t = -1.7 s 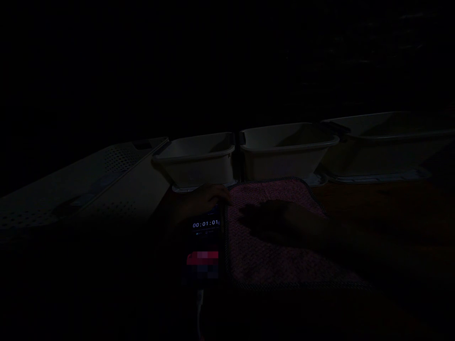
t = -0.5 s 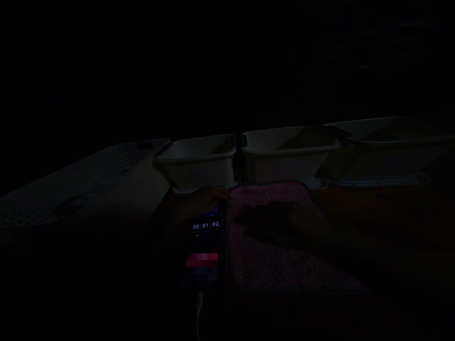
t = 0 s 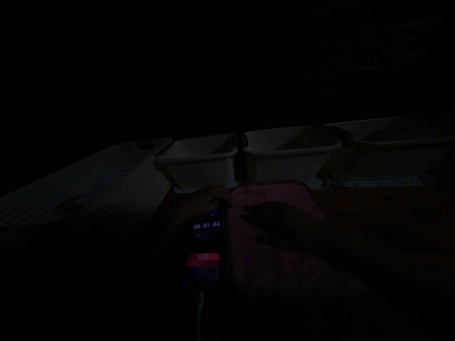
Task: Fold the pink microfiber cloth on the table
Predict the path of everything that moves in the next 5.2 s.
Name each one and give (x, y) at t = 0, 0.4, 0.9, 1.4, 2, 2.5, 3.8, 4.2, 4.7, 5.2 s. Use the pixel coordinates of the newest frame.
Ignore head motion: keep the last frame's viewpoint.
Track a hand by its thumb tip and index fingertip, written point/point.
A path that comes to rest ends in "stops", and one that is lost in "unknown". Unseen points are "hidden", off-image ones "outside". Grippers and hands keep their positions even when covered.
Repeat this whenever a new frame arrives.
left hand: (221, 201)/(233, 205) (221, 202)/(233, 206) (221, 201)/(233, 206) (222, 202)/(233, 206) (222, 201)/(233, 205) (222, 201)/(233, 206) (220, 202)/(232, 206) (221, 200)/(233, 205) (221, 201)/(233, 206) (232, 214)/(238, 213)
right hand: (263, 241)/(245, 216) (263, 235)/(244, 216) (266, 233)/(251, 220) (265, 229)/(248, 211) (267, 221)/(255, 212) unknown

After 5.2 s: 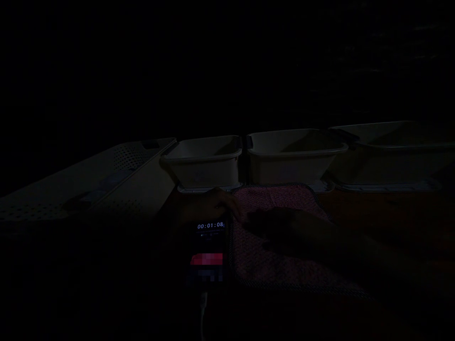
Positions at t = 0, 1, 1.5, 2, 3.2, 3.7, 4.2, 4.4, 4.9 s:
right hand: (271, 247)/(250, 228) (282, 270)/(278, 264) (290, 279)/(293, 278) (272, 257)/(249, 229) (274, 232)/(268, 228) (267, 245)/(249, 226) (269, 234)/(250, 220) (271, 236)/(254, 225) (270, 240)/(255, 228)

